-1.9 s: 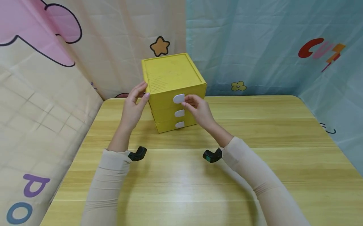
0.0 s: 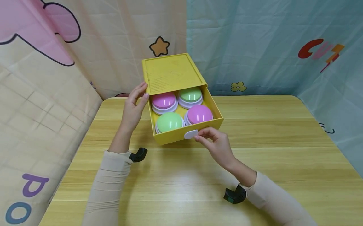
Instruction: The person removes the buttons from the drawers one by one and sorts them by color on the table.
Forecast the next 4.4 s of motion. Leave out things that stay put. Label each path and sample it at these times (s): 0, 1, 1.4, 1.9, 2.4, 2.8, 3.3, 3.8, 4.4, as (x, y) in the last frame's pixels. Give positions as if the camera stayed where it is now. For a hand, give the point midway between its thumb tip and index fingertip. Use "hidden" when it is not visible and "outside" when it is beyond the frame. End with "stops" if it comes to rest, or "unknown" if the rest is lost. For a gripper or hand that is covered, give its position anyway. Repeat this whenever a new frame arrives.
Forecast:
pink button with white base: (199, 116) (199, 116) (199, 116) (199, 116) (199, 116) (199, 129) (201, 123) (219, 110) (257, 127)
right hand: (195, 138) (199, 152) (204, 152) (211, 125) (196, 126) (195, 133) (196, 124) (218, 109) (257, 127)

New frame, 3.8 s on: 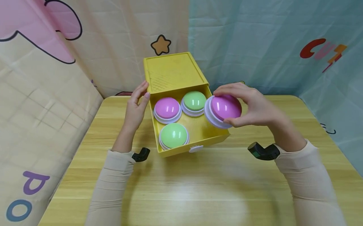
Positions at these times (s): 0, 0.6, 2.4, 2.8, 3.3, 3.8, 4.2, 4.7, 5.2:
pink button with white base: (223, 110) (260, 127) (256, 147) stops
green button with white base: (174, 136) (174, 136) (174, 136) (174, 136) (174, 136) (174, 136) (174, 136) (179, 132) (197, 117)
right hand: (220, 109) (258, 127) (235, 131) (204, 124) (180, 128) (175, 134) (173, 136) (179, 132) (197, 116)

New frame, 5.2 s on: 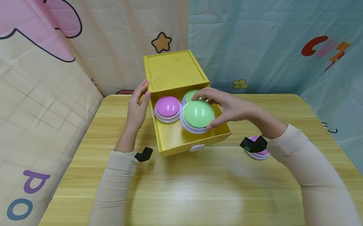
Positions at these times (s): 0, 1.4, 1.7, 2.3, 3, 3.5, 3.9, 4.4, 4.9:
green button with white base: (198, 116) (268, 161) (266, 168) (266, 172) stops
right hand: (198, 115) (271, 161) (270, 166) (268, 172) (264, 158) (245, 130) (226, 115) (203, 102) (192, 102)

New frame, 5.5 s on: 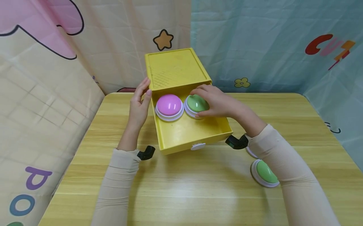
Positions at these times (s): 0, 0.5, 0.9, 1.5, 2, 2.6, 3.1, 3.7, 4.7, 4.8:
green button with white base: (197, 105) (197, 106) (202, 101) (244, 108) (281, 134) (297, 163) (295, 171) (295, 171) (283, 171) (283, 171)
right hand: (192, 105) (193, 106) (198, 99) (238, 107) (275, 133) (291, 159) (290, 164) (292, 165) (257, 130) (251, 127)

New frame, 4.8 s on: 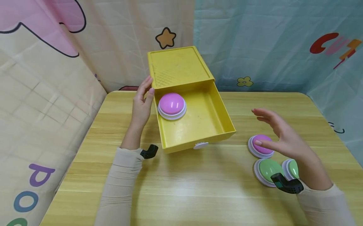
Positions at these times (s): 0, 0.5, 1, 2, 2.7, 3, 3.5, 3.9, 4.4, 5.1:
pink button with white base: (172, 105) (172, 105) (172, 105) (174, 115) (176, 116) (180, 118) (197, 107) (229, 106) (270, 118) (291, 139)
right hand: (254, 127) (213, 113) (187, 103) (177, 112) (175, 116) (179, 116) (198, 106) (231, 106) (274, 119) (296, 138)

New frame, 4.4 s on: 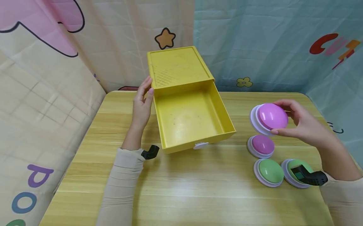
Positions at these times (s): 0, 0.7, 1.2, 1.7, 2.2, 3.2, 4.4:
pink button with white base: (270, 119) (290, 139) (288, 146) stops
right hand: (273, 120) (295, 139) (293, 144) (290, 140) (253, 142) (205, 147) unknown

